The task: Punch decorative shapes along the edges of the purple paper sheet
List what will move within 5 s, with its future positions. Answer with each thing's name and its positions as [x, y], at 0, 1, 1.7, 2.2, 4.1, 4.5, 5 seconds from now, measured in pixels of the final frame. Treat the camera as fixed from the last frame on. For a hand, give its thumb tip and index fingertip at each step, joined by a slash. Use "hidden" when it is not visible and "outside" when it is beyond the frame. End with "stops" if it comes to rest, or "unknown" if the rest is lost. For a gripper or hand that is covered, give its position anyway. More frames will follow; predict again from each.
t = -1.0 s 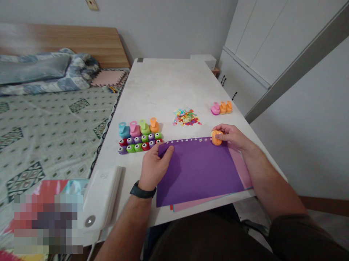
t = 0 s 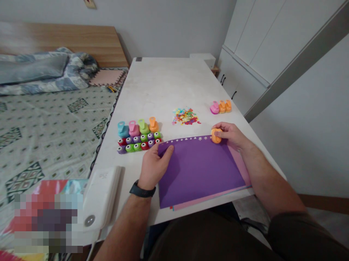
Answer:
purple paper sheet: [198, 169] [197, 163] [200, 170] [200, 177] [201, 182] stops
orange craft punch: [216, 136] [225, 122] [225, 121] [213, 122] [232, 117] [236, 111] [234, 106]
left hand: [172, 148]/[172, 148] [171, 147]/[170, 149] [174, 149]/[173, 151] [178, 151]/[179, 148] [178, 154]/[178, 153] stops
right hand: [214, 134]/[213, 130] [228, 116]/[228, 114] [229, 116]/[228, 115] [215, 125]/[218, 116] [231, 111]/[233, 112] [237, 110]/[241, 110] [233, 106]/[235, 106]

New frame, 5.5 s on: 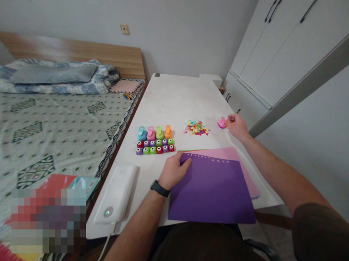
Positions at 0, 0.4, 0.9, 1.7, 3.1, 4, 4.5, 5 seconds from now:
purple paper sheet: [210, 188] [211, 188] [210, 189] [210, 188] [203, 195] [210, 187] [209, 179] [208, 177]
blue craft punch: [142, 133] [142, 133] [142, 133] [142, 133] [141, 135] [199, 128] [226, 139] [228, 140]
right hand: [227, 121]/[228, 117] [206, 134]/[202, 128] [204, 131]/[201, 127] [193, 131]/[191, 130] [135, 136]/[142, 131] [201, 129]/[206, 125] [231, 137]/[230, 132] [231, 137]/[231, 133]

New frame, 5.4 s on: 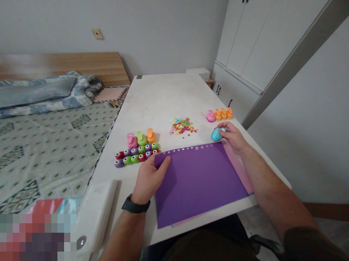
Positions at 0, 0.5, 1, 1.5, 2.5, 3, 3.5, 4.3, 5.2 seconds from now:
blue craft punch: [218, 134] [218, 135] [218, 136] [217, 137] [217, 137] [217, 140] [219, 144] stops
right hand: [218, 130]/[219, 127] [217, 132]/[219, 127] [217, 133]/[219, 129] [216, 134]/[218, 130] [217, 134]/[218, 131] [216, 136]/[216, 133] [214, 136]/[213, 135] [216, 140]/[214, 140] [216, 140]/[215, 141]

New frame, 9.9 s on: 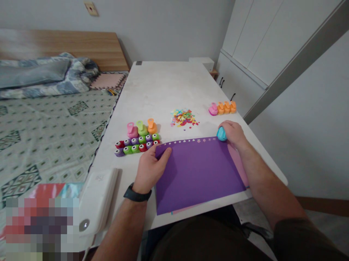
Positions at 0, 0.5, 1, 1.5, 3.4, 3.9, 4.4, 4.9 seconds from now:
purple paper sheet: [197, 172] [198, 173] [199, 177] [199, 181] stops
blue craft punch: [221, 134] [226, 129] [226, 131] [222, 135] [202, 122] [209, 122] [217, 123] [216, 123]
left hand: [170, 150]/[169, 151] [170, 150]/[169, 151] [173, 152]/[171, 156] [175, 154]/[176, 153] stops
right hand: [223, 125]/[219, 128] [231, 119]/[224, 121] [230, 120]/[224, 126] [219, 126]/[215, 131] [202, 112]/[199, 116] [210, 113]/[207, 117] [216, 110]/[217, 119] [216, 113]/[220, 117]

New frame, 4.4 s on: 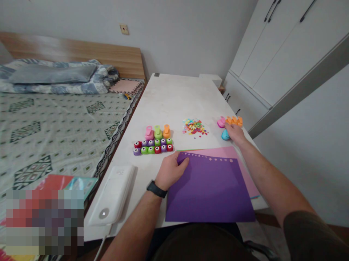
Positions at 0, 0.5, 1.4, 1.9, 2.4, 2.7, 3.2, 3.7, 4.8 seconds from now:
purple paper sheet: [209, 186] [209, 186] [209, 186] [210, 184] [209, 178] [208, 174] [217, 185] [217, 183] [211, 194]
left hand: [188, 158]/[187, 158] [188, 158]/[187, 159] [189, 158]/[189, 158] [188, 156]/[187, 158] [186, 154]/[185, 154] [184, 152]/[183, 153] [192, 152]/[190, 145] [207, 151]/[201, 157] [203, 151]/[203, 148]
right hand: [225, 123]/[225, 131] [225, 126]/[228, 129] [223, 129]/[228, 129] [225, 133]/[227, 135] [229, 145]/[227, 146] [233, 149]/[232, 140] [232, 148]/[230, 139] [207, 141]/[200, 134] [144, 131]/[150, 129]

